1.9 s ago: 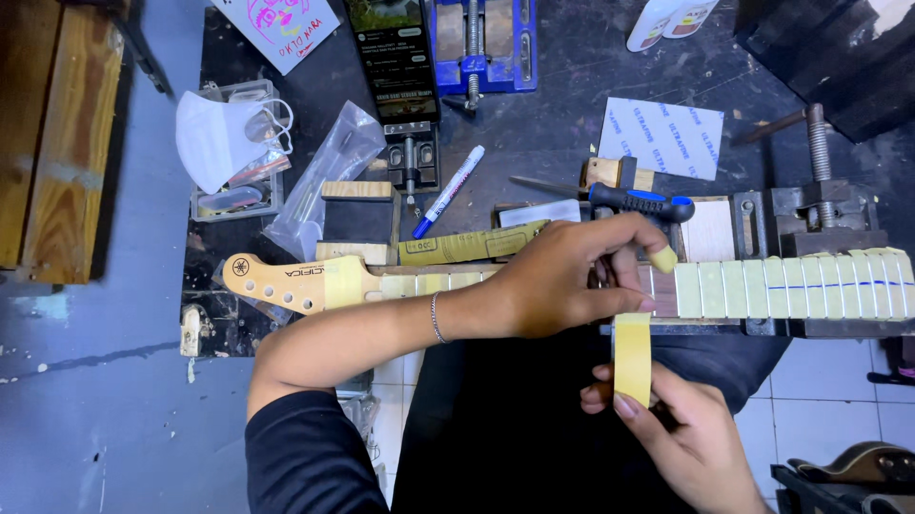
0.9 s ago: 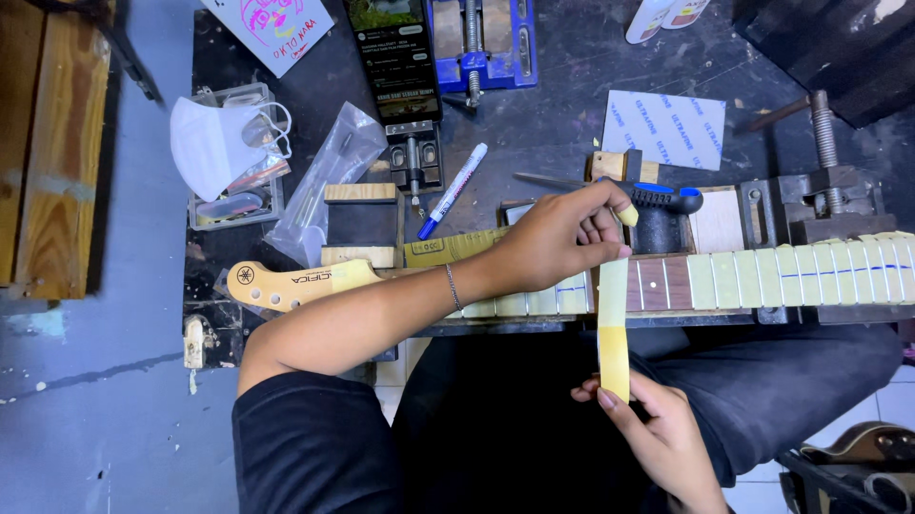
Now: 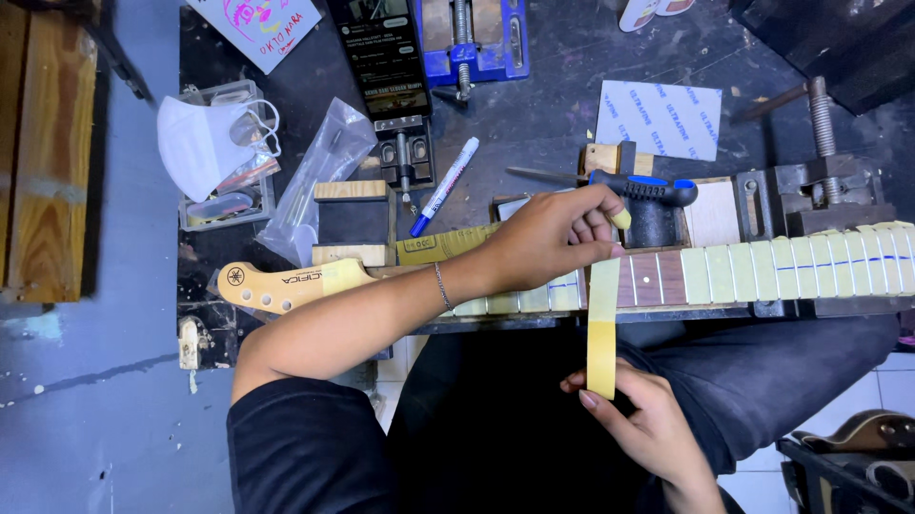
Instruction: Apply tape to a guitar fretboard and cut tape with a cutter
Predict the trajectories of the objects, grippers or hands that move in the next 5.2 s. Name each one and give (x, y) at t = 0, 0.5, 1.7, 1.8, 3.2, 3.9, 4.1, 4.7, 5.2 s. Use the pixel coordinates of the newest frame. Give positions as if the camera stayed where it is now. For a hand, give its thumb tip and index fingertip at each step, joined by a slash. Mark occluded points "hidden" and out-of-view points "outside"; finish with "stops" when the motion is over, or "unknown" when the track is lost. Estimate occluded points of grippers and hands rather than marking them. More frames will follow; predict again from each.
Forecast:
yellow masking tape roll: (600, 360) (603, 355) (707, 363) (709, 362) (708, 358) (711, 358) (701, 358) (689, 352) (692, 365)
left hand: (619, 250)/(618, 222) (617, 252)/(613, 225) (699, 241)/(690, 228) (698, 242)/(687, 228) (696, 240)/(688, 224) (702, 242)/(691, 219) (694, 243)/(689, 220) (690, 243)/(699, 205) (671, 257)/(691, 219)
right hand: (583, 395)/(571, 382) (586, 389)/(578, 375) (702, 400)/(677, 407) (706, 400)/(678, 409) (697, 401)/(678, 411) (704, 394)/(687, 418) (687, 394)/(668, 409) (666, 389)/(653, 396) (679, 405)/(663, 412)

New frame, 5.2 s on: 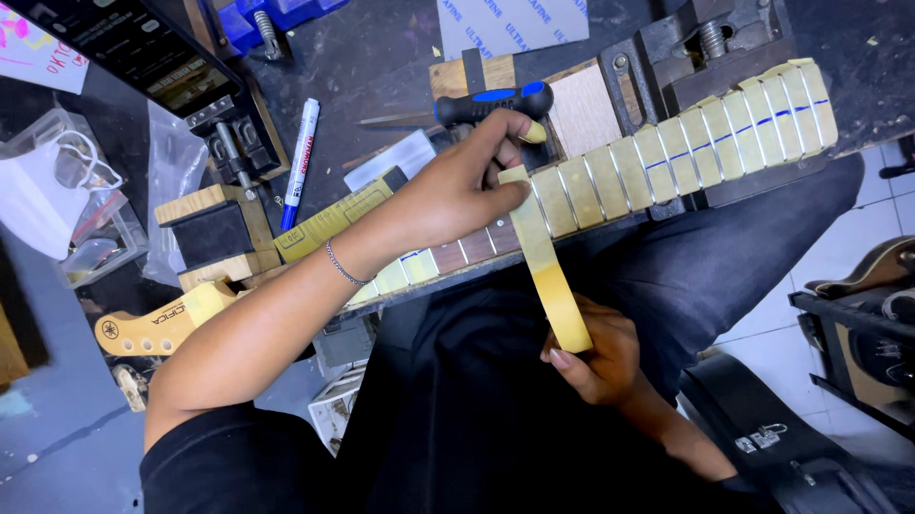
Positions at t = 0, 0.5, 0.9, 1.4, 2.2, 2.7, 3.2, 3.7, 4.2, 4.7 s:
yellow masking tape roll: (560, 307) (553, 297) (553, 295) (544, 300) (526, 314) (520, 318) (500, 332) (527, 312) (527, 319) (525, 320)
black cutter: hidden hidden hidden hidden (835, 150) (871, 144) (613, 178) (572, 242) (567, 249) (553, 254)
left hand: (514, 190)/(529, 136) (532, 230)/(543, 152) (514, 183)/(540, 163) (528, 210)/(536, 155) (505, 197)/(516, 165) (494, 208)/(505, 164) (453, 298)/(468, 284) (507, 298)/(517, 288) stops
right hand: (553, 353)/(550, 359) (541, 340)/(539, 342) (546, 349)/(541, 329) (835, 237)/(835, 227) (804, 186)/(849, 110) outside/(894, 135) (634, 181)/(630, 153) (596, 227)/(533, 245) (594, 221)/(527, 252) (584, 230)/(510, 264)

